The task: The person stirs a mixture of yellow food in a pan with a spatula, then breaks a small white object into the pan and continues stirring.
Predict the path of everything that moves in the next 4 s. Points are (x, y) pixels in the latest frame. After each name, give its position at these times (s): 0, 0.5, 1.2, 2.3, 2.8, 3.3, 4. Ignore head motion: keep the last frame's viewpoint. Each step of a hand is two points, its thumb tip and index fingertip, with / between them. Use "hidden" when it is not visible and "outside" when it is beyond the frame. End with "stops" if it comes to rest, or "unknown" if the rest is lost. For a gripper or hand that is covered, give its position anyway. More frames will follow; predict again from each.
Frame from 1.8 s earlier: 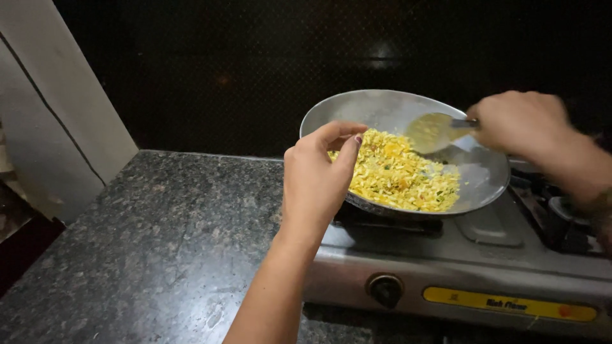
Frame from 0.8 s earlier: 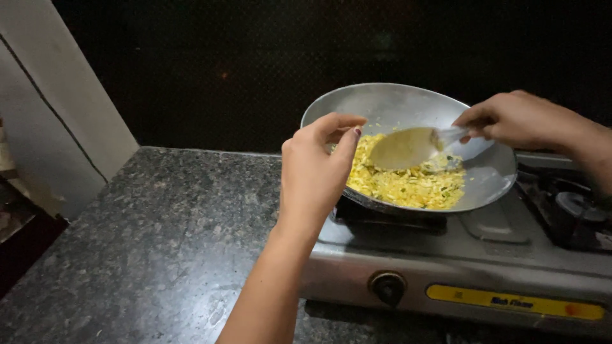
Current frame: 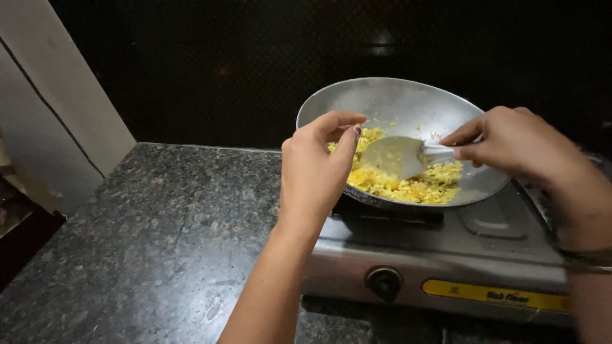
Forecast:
metal serving spatula: (411, 156) (414, 142) (416, 161) (440, 134) (420, 145) (455, 131) (429, 136)
left hand: (354, 127)/(359, 115) (362, 139)/(368, 126) (369, 138)/(377, 125) (365, 138)/(371, 124) (367, 134)/(371, 120) (362, 137)/(366, 121) (361, 134)/(367, 121)
right hand: (454, 161)/(452, 148) (450, 132)/(458, 113) (443, 148)/(449, 140) (460, 137)/(471, 125) (454, 132)/(461, 123) (474, 123)/(480, 111) (453, 127)/(457, 119)

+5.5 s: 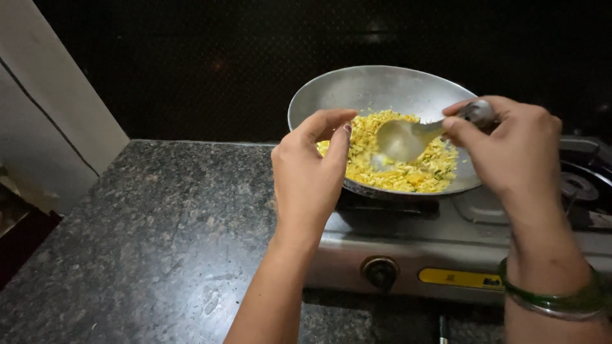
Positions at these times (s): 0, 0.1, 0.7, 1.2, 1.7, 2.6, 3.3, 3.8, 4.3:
metal serving spatula: (423, 133) (435, 119) (415, 136) (394, 114) (420, 130) (428, 120) (414, 136) (426, 109) (409, 171)
left hand: (343, 125)/(349, 111) (341, 127)/(348, 112) (341, 127)/(348, 111) (339, 126)/(348, 110) (341, 128)/(348, 115) (341, 128)/(348, 112) (344, 127)/(352, 111) (339, 124)/(346, 109) (330, 122)/(338, 107)
right hand: (448, 126)/(454, 117) (460, 113)/(464, 104) (444, 125)/(445, 116) (413, 111)/(410, 102) (450, 129)/(450, 118) (452, 113)/(458, 103) (450, 143)/(452, 130) (478, 113)/(458, 103) (456, 159)/(474, 155)

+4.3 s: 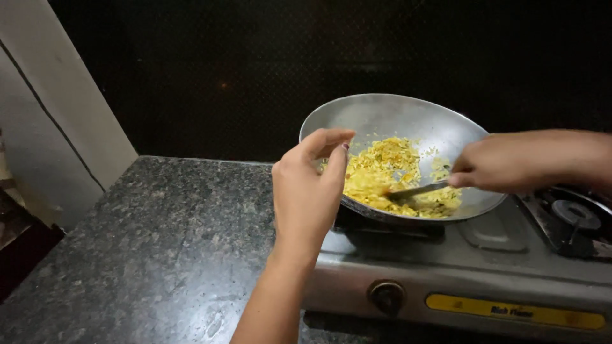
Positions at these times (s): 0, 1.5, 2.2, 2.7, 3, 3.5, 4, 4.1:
metal serving spatula: (413, 192) (404, 135) (443, 151) (390, 171) (418, 136) (442, 122) (421, 192) (395, 187)
right hand: (459, 182)/(476, 179) (466, 125)/(440, 116) (497, 143)/(481, 133) (416, 167)/(421, 181) (443, 136)/(441, 150) (480, 134)/(480, 112) (465, 186)/(465, 183) (439, 178)/(443, 184)

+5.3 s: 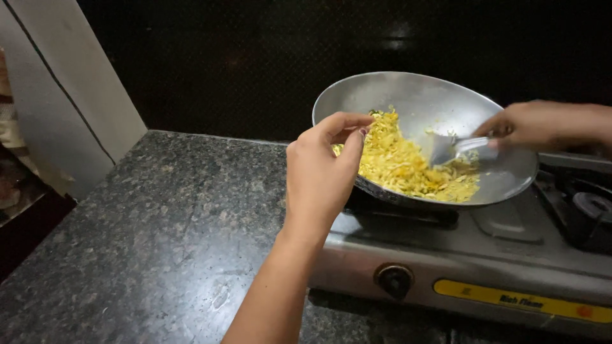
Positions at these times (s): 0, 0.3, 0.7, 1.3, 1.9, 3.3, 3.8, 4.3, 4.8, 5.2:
metal serving spatula: (451, 147) (397, 145) (419, 115) (470, 139) (428, 127) (459, 123) (430, 135) (472, 118) (438, 152) (473, 127)
left hand: (357, 129)/(366, 116) (358, 129)/(366, 115) (360, 127)/(367, 113) (358, 126)/(365, 114) (354, 133)/(361, 119) (368, 138)/(376, 126) (366, 141)/(376, 128) (370, 141)/(379, 127) stops
right hand: (488, 144)/(482, 134) (431, 148)/(435, 156) (451, 123)/(450, 131) (522, 143)/(518, 128) (464, 130)/(461, 146) (498, 127)/(500, 118) (493, 116)/(487, 112) (511, 117)/(512, 112) (497, 132)/(492, 126) (514, 127)/(510, 120)

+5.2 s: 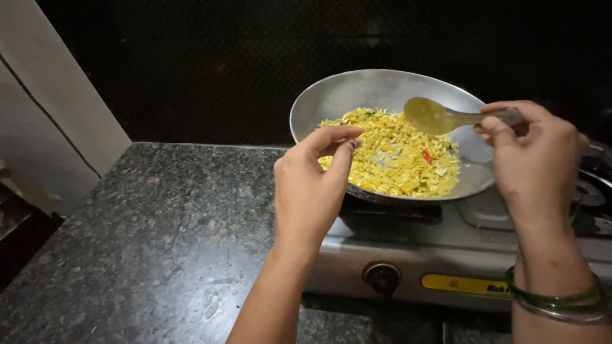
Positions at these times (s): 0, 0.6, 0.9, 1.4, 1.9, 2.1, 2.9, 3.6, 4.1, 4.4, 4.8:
metal serving spatula: (451, 118) (415, 153) (452, 121) (422, 142) (455, 107) (415, 110) (426, 135) (434, 131) (461, 129) (429, 143) (409, 145)
right hand: (491, 117)/(486, 110) (469, 133)/(465, 130) (502, 116)/(499, 110) (482, 121)/(479, 119) (491, 104)/(490, 95) (440, 109)/(438, 97) (462, 132)/(460, 124) (482, 122)/(480, 113) (495, 123)/(503, 116) (456, 127)/(458, 122) (449, 126)/(450, 121)

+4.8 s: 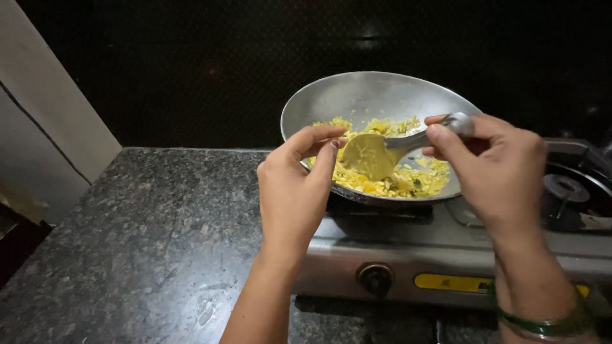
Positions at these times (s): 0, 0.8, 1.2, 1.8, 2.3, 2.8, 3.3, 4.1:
metal serving spatula: (396, 148) (391, 138) (437, 127) (405, 154) (431, 145) (427, 154) (445, 142) (433, 124)
right hand: (434, 128)/(435, 124) (430, 121)/(431, 111) (452, 121)/(460, 110) (439, 136)/(440, 127) (463, 133)/(464, 130) (469, 127)/(467, 125) (482, 127)/(483, 125) (457, 119)/(463, 110)

